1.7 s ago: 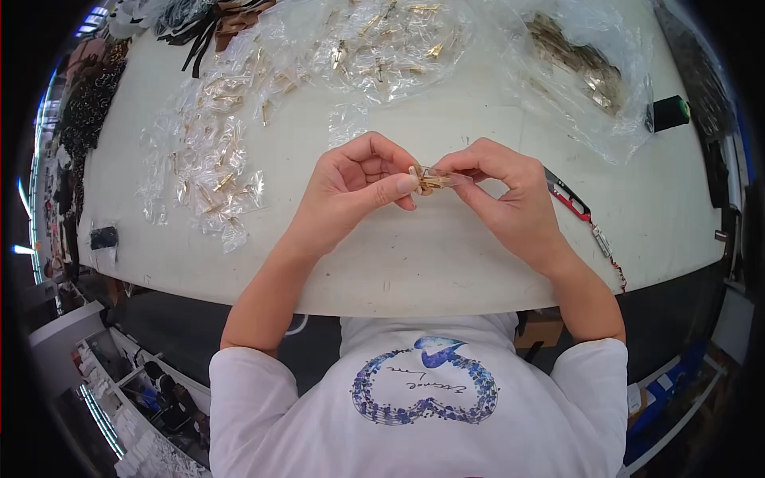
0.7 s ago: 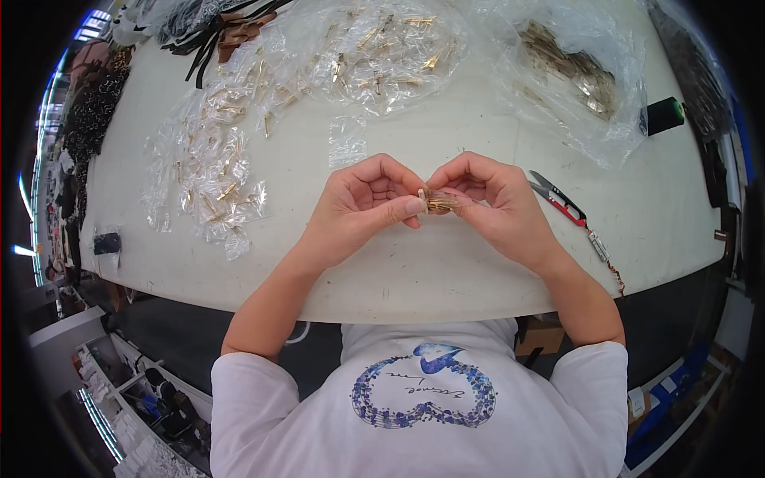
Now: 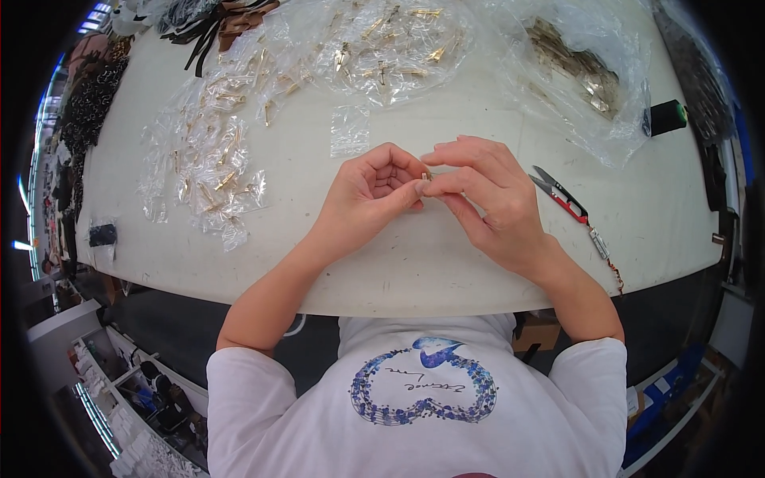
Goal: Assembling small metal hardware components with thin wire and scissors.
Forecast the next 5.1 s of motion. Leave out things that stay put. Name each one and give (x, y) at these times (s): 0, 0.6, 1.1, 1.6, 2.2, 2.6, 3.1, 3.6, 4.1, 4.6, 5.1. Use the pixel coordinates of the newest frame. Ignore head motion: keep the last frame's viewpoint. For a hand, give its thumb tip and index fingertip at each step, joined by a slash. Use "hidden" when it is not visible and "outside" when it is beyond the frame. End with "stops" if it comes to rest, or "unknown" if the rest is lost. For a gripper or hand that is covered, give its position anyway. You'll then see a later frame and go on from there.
small gold metal ornament: (426, 178) (431, 191) (427, 176) (412, 148) (413, 148) (402, 136) (422, 156) (426, 163) (429, 168) stops
needle with black thread: hidden hidden hidden (438, 169) (458, 158) (416, 173) (417, 193) (418, 195) (421, 194) (431, 193) (422, 189)
left hand: (423, 186)/(422, 175) (424, 185)/(422, 179) (418, 177)/(414, 170) (398, 157)/(396, 146) (392, 158)/(389, 144) (383, 145)/(381, 133) (398, 165)/(395, 151) (405, 174)/(402, 158) (410, 177)/(406, 159) (413, 179)/(405, 164) (412, 172)/(410, 159)
right hand: (448, 185)/(437, 182) (443, 193)/(433, 181) (451, 193)/(450, 180) (485, 166)/(463, 159) (507, 139)/(484, 131) (444, 194)/(435, 169) (439, 190)/(452, 167) (439, 186)/(446, 169) (438, 184)/(446, 168) (436, 180)/(450, 144) (437, 180)/(442, 134)

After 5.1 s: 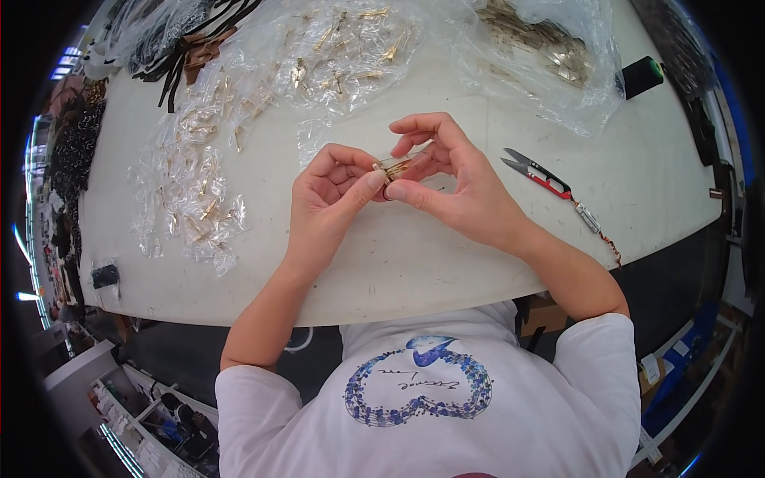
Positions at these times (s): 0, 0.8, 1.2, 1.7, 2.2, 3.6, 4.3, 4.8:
small gold metal ornament: (393, 168) (389, 179) (373, 175) (388, 175) (382, 173) (381, 154) (384, 158) (383, 160)
needle with black thread: (387, 191) (370, 202) (355, 200) (373, 201) (414, 133) (399, 165) (402, 180) (403, 181)
left hand: (376, 175)/(373, 163) (367, 183)/(379, 168) (356, 183)/(369, 164) (367, 177)/(380, 168) (364, 177)/(373, 166) (355, 161)/(368, 158) (360, 163)/(371, 162) (362, 164)/(372, 162)
right hand: (400, 181)/(400, 133) (412, 183)/(409, 176) (423, 164)/(413, 148) (415, 178)/(413, 174) (461, 110)/(453, 116) (418, 159)/(406, 148) (414, 171)/(400, 160) (416, 168)/(402, 156)

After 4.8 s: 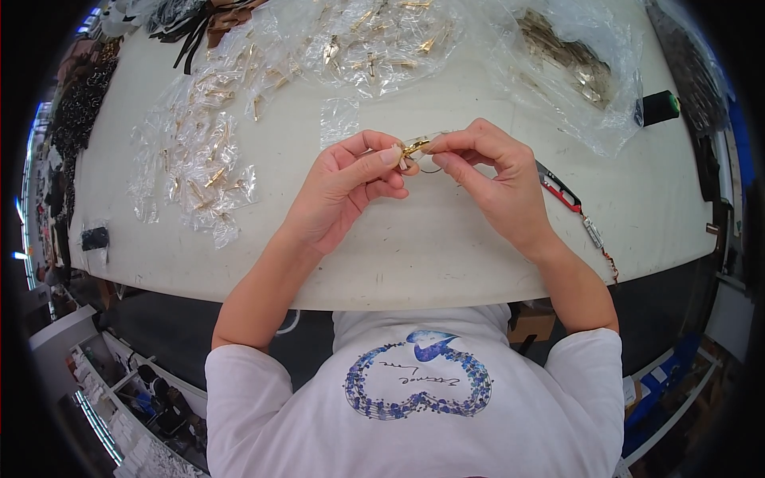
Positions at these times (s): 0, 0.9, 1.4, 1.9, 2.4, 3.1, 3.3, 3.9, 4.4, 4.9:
small gold metal ornament: (412, 148) (415, 151) (419, 153) (426, 172) (425, 143) (414, 142) (413, 146) (418, 152) stops
needle with black thread: (429, 171) (430, 172) (432, 172) (440, 158) (449, 143) (421, 175) (420, 177) (416, 184) stops
left hand: (391, 148)/(400, 149) (391, 151)/(398, 152) (398, 153)/(403, 153) (423, 174)/(417, 166) (407, 154)/(407, 144) (391, 155)/(389, 140) (392, 159)/(390, 143) (408, 170)/(402, 151) (405, 161)/(404, 150) (404, 164)/(404, 150)
right hand: (444, 161)/(432, 146) (445, 158)/(432, 147) (443, 158)/(433, 147) (444, 174)/(439, 166) (492, 128)/(490, 123) (438, 173)/(429, 159) (436, 175)/(434, 148) (433, 173)/(431, 149) stops

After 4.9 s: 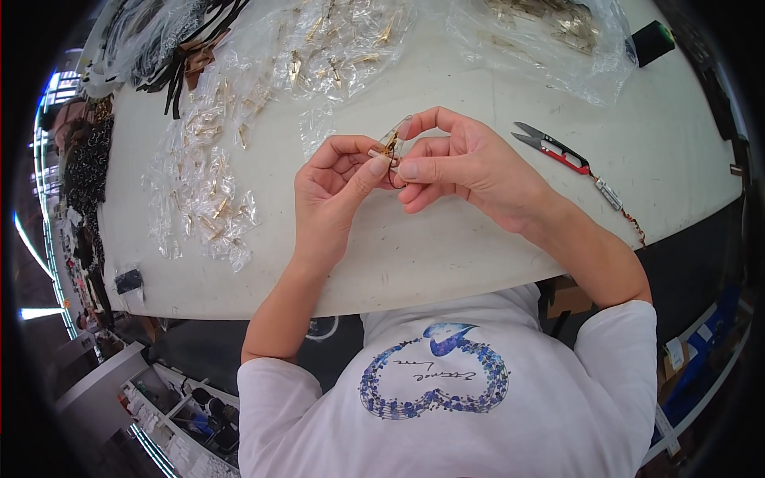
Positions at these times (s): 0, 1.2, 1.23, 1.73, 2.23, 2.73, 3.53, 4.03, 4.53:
small gold metal ornament: (391, 142) (389, 145) (389, 145) (385, 139) (390, 143) (392, 148) (387, 145) (407, 171) (406, 172)
needle with black thread: (392, 178) (401, 168) (401, 168) (396, 168) (398, 178) (396, 162) (420, 118) (428, 159) hidden
left hand: (379, 162)/(379, 147) (376, 164)/(370, 149) (376, 164)/(370, 149) (373, 156)/(372, 147) (375, 158)/(376, 147) (378, 162)/(373, 150) (372, 159)/(373, 154) (390, 183)/(384, 170) (391, 183)/(388, 169)
right hand: (406, 162)/(401, 139) (412, 162)/(411, 140) (412, 162)/(410, 140) (408, 160)/(407, 139) (407, 159)/(404, 138) (418, 148)/(408, 127) (459, 85)/(456, 90) (435, 146)/(424, 139) (432, 157)/(419, 152)

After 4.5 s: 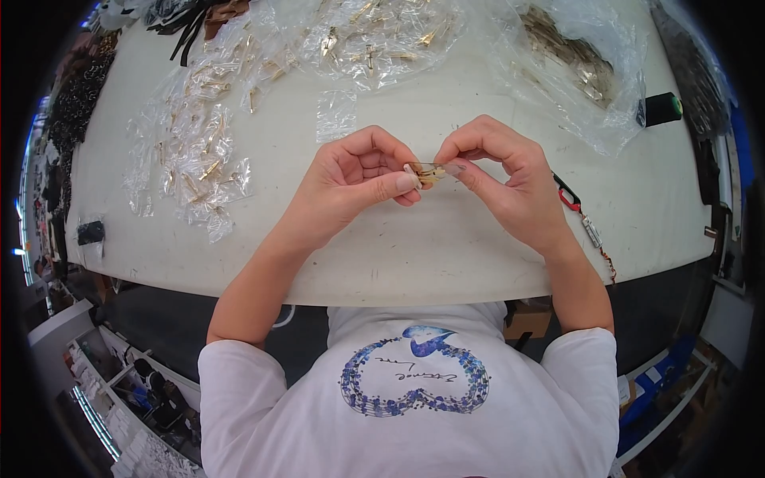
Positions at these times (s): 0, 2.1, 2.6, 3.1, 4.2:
small gold metal ornament: (427, 174) (416, 147) stops
left hand: (410, 182)/(409, 168) (400, 162)/(394, 147) stops
right hand: (454, 165)/(444, 158) (433, 169)/(437, 147) (432, 172)/(432, 152) (433, 176)/(429, 156) (436, 164)/(440, 135)

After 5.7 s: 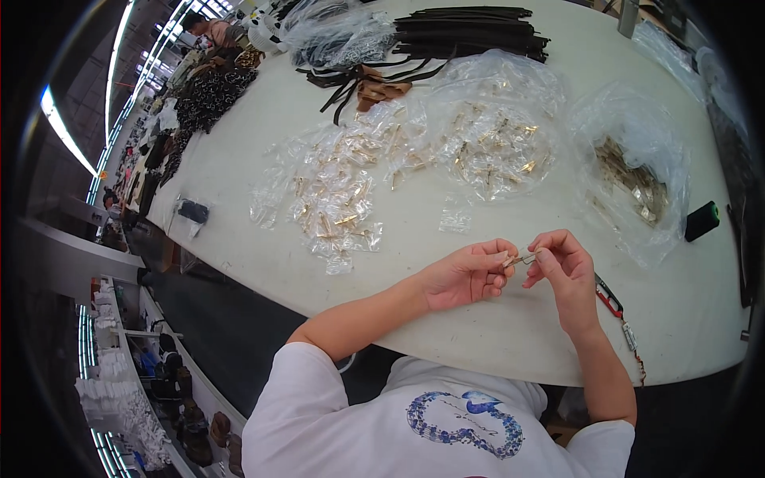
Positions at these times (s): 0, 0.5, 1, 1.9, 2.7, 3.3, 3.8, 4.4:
small gold metal ornament: (516, 261) (517, 251) (525, 264) (525, 245) (525, 255) (514, 232) stops
needle with black thread: (532, 257) (531, 244) hidden hidden hidden (519, 250) (516, 253) (523, 245)
left hand: (504, 255)/(513, 255) (505, 247)/(508, 248) (521, 269)/(516, 266) (511, 249)/(513, 242) (517, 264)/(512, 262) (508, 238)/(508, 236) (510, 247)/(511, 242) (511, 247)/(510, 242)
right hand: (540, 248)/(539, 248) (558, 234)/(552, 235) (532, 253)/(534, 250) (544, 241)/(535, 232) (545, 247)/(536, 239) (527, 253)/(524, 241) (520, 258)/(528, 242) (536, 242)/(537, 233)

